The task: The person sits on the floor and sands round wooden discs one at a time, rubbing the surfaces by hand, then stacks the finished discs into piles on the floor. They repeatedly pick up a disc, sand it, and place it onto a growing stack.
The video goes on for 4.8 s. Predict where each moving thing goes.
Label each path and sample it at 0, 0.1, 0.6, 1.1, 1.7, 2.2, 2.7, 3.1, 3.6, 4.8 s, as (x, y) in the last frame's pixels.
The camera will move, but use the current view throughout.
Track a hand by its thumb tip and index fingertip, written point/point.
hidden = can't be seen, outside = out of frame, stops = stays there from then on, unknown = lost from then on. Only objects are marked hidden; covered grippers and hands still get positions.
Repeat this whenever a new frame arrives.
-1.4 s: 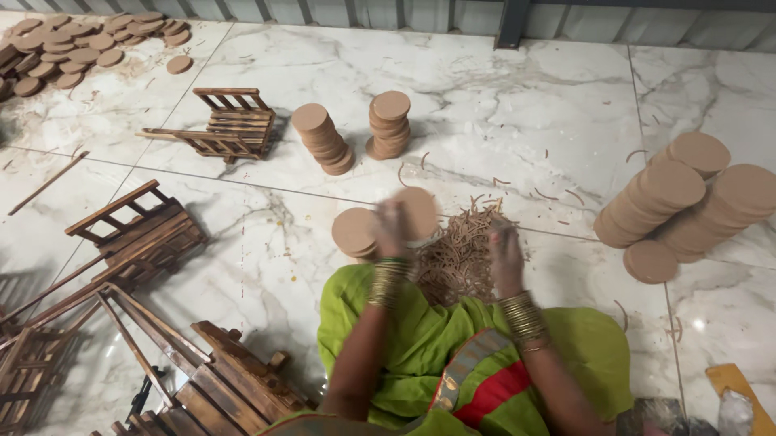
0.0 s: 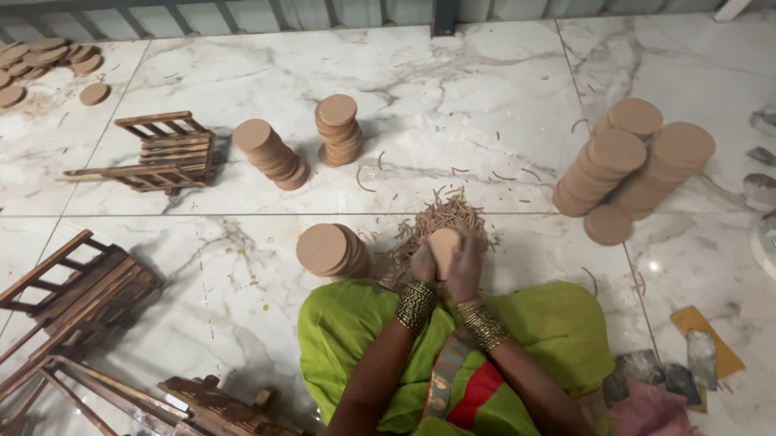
round wooden disc: (444, 248) (435, 247) (434, 256) (432, 263) (617, 237) (620, 217) stops
round wooden disc: (321, 247) (321, 247) (321, 247) (321, 247) (321, 247) (321, 247) (321, 233) (320, 223) hidden (466, 247)
piece of sandpaper: (463, 245) (448, 246) (449, 253) (467, 258) (629, 263) (630, 253) (622, 239) (566, 227) hidden (487, 232)
left hand: (419, 230)/(438, 239) (419, 231)/(438, 241) (413, 233)/(435, 246) (402, 237)/(416, 250) (410, 239)/(419, 256) (411, 235)/(425, 249) (361, 233)/(313, 203) (340, 214)/(310, 199) (439, 240)/(438, 229) (462, 251)/(455, 238)
right hand: (454, 246)/(459, 222) (445, 251)/(448, 225) (443, 246)/(446, 226) (451, 269)/(450, 244) (623, 238)/(631, 238) (626, 223)/(625, 223) (635, 212)/(621, 217) (551, 216)/(567, 211) (428, 265)/(431, 240) (475, 240)/(476, 216)

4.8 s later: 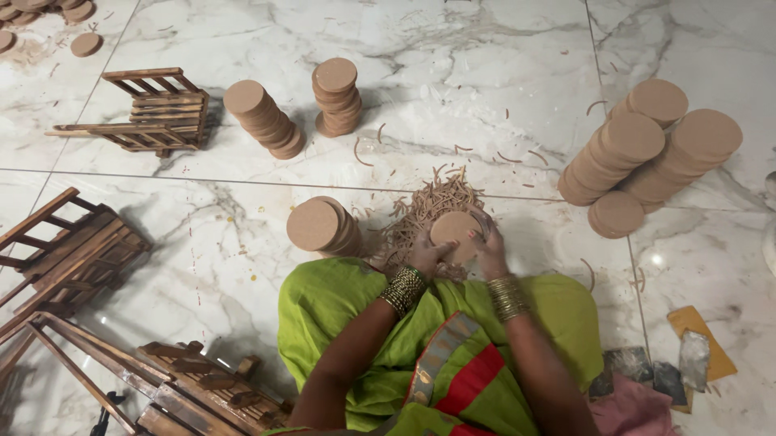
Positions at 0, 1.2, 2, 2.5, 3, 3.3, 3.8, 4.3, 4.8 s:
round wooden disc: (455, 235) (459, 232) (634, 230) (620, 215) stops
round wooden disc: (312, 224) (312, 224) (311, 220) (328, 209) (396, 238) (417, 245) (398, 229) (400, 233) (414, 235)
piece of sandpaper: (478, 220) (489, 230) (643, 258) (612, 246) hidden hidden hidden hidden hidden
left hand: (450, 238)/(445, 224) (460, 238)/(456, 225) (340, 231)/(293, 197) (361, 202)/(338, 184) (391, 215)/(408, 209) (401, 215)/(415, 214) (391, 216)/(412, 218) (391, 214)/(416, 220) (391, 213)/(419, 218)
right hand: (463, 229)/(467, 203) (480, 232)/(481, 217) (642, 240)/(641, 238) (623, 218)/(622, 214) (387, 247)/(396, 215) (407, 219)/(406, 198) (402, 240)/(406, 213) (410, 233)/(406, 209) (415, 229)/(419, 202)

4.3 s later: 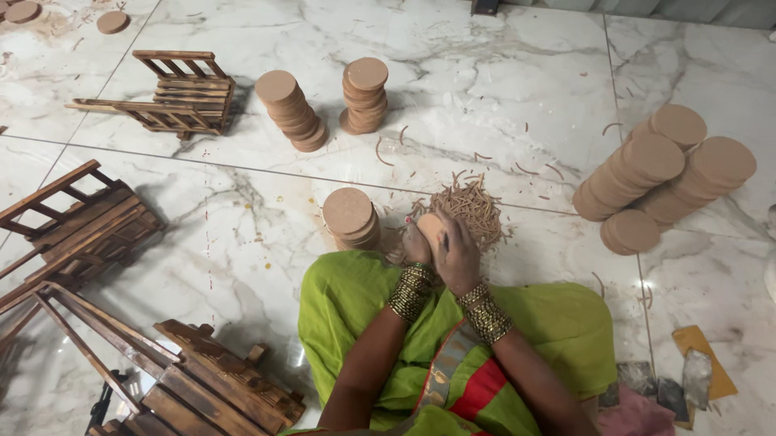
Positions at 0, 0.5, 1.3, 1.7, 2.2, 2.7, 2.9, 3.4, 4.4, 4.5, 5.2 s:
round wooden disc: (430, 230) (443, 233) (437, 228) (450, 228) (450, 243) (422, 228) (428, 221) (535, 220) (636, 229) stops
round wooden disc: (347, 210) (347, 210) (347, 210) (347, 210) (347, 210) (347, 210) (347, 210) (347, 210) (352, 206) (352, 205) (386, 197)
piece of sandpaper: hidden hidden hidden hidden hidden hidden (443, 228) (550, 256) (633, 261) (632, 263) (615, 248)
left hand: (420, 212)/(443, 219) (419, 210)/(446, 218) (445, 217)/(439, 206) (431, 206)/(448, 219) (442, 215)/(452, 219) (447, 219)/(451, 213) (442, 219)/(442, 209) (440, 239)/(433, 217) (371, 225)/(334, 186) (371, 224)/(334, 186) (396, 198)/(381, 191)
right hand: (442, 230)/(441, 206) (449, 227)/(455, 200) (442, 228)/(447, 198) (462, 216)/(467, 191) (447, 220)/(439, 211) (416, 250)/(425, 209) (430, 242)/(447, 207) (560, 226)/(559, 223) (636, 240)/(633, 233) (635, 243)/(634, 235) (642, 221)/(630, 217)

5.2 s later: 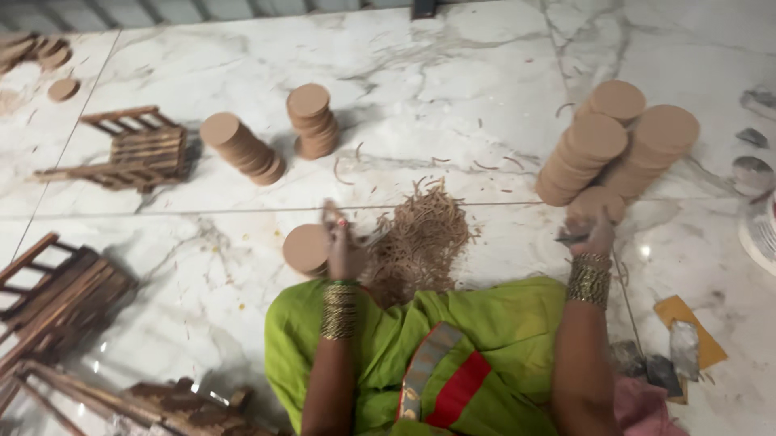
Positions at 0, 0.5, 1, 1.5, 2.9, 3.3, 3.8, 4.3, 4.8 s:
round wooden disc: (331, 223) (351, 248) (368, 238) (389, 261) (391, 260) (409, 243) (605, 219) (598, 211) (598, 211)
round wooden disc: (306, 247) (306, 247) (306, 247) (306, 247) (306, 247) (306, 247) (304, 243) (329, 235) (382, 247)
piece of sandpaper: (575, 233) hidden hidden hidden (404, 255) (442, 241) (621, 244) (554, 234) (535, 236)
left hand: (344, 221)/(332, 215) (361, 229)/(378, 220) (394, 223)/(391, 214) (376, 226)/(386, 221) (391, 225)/(393, 220) (407, 235)/(399, 223) (334, 246)/(288, 221) (335, 223)/(338, 222) (364, 233)/(393, 229)
right hand: (595, 202)/(584, 198) (347, 262)/(354, 226) (363, 240)/(377, 210) (376, 231)/(378, 219) (395, 240)/(389, 236) (428, 241)/(436, 228) (615, 221)/(620, 220) (550, 213)/(552, 214) (382, 261)/(380, 229)

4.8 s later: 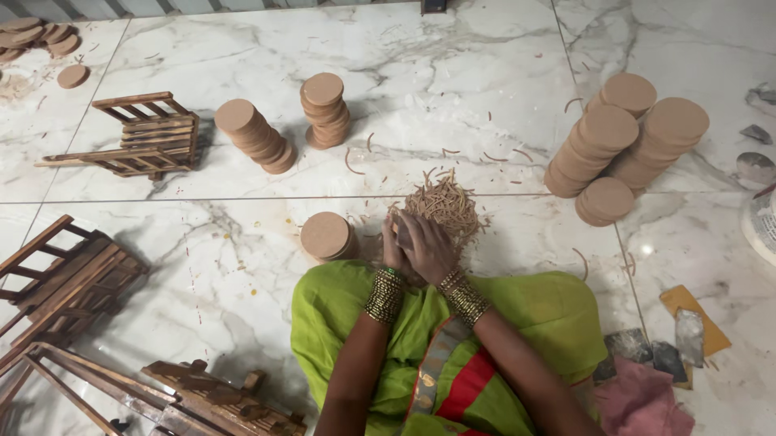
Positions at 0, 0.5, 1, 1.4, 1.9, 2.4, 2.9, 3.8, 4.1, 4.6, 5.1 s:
round wooden disc: (401, 230) (498, 218) (619, 203) (610, 198) (610, 198) (610, 198) (610, 198) (610, 198) (610, 198) hidden hidden
round wooden disc: (325, 234) (325, 234) (324, 230) (324, 221) (399, 229) (403, 237) (429, 243) (428, 240) (507, 218) (609, 199) (610, 193)
piece of sandpaper: (550, 222) (531, 223) (626, 237) (624, 237) (455, 219) (412, 256) (447, 223) (449, 236) (532, 224) (641, 221) (599, 222)
left hand: (383, 217)/(411, 213) (408, 223)/(410, 212) (345, 234)/(306, 209) (345, 229)/(304, 204) (383, 214)/(394, 210) (409, 236)/(406, 223) (419, 222)/(418, 216) (415, 225)/(415, 209) (367, 223)/(353, 207) (359, 244)/(316, 211) (359, 243)/(317, 212)
right hand: (403, 242)/(403, 210) (527, 212)/(532, 200) (625, 213)/(650, 211) (627, 220)/(646, 220) (452, 216)/(454, 197) (414, 250)/(410, 232) (439, 224)/(436, 203) (444, 229)/(445, 223) (529, 208)/(531, 206) (640, 203)/(638, 203) (617, 208)/(607, 205)

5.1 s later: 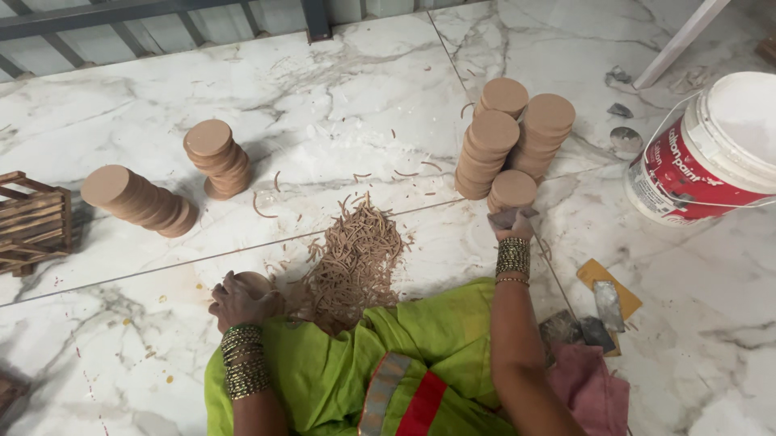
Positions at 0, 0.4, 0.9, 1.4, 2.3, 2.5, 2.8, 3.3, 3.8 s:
round wooden disc: (249, 288) (250, 285) (243, 284) (242, 271) (348, 265) (357, 265) (326, 270) (329, 277) (334, 280)
piece of sandpaper: (509, 218) (517, 224) (542, 221) (535, 207) (364, 252) (379, 251) (338, 265) (337, 272) (346, 256)
left hand: (278, 296)/(225, 273) (279, 294)/(226, 271) (271, 287)/(216, 269) (274, 279)/(217, 253) (372, 270)/(343, 239) (367, 264)/(342, 237) (316, 256)/(332, 257) (317, 254)/(336, 264) (316, 257)/(339, 258)
right hand: (520, 203)/(512, 201) (529, 206)/(520, 197) (532, 205)/(542, 202) (529, 205)/(539, 189) (355, 259)/(358, 236) (367, 248)/(368, 232) (334, 266)/(337, 245) (335, 277)/(333, 252) (347, 264)/(340, 241)

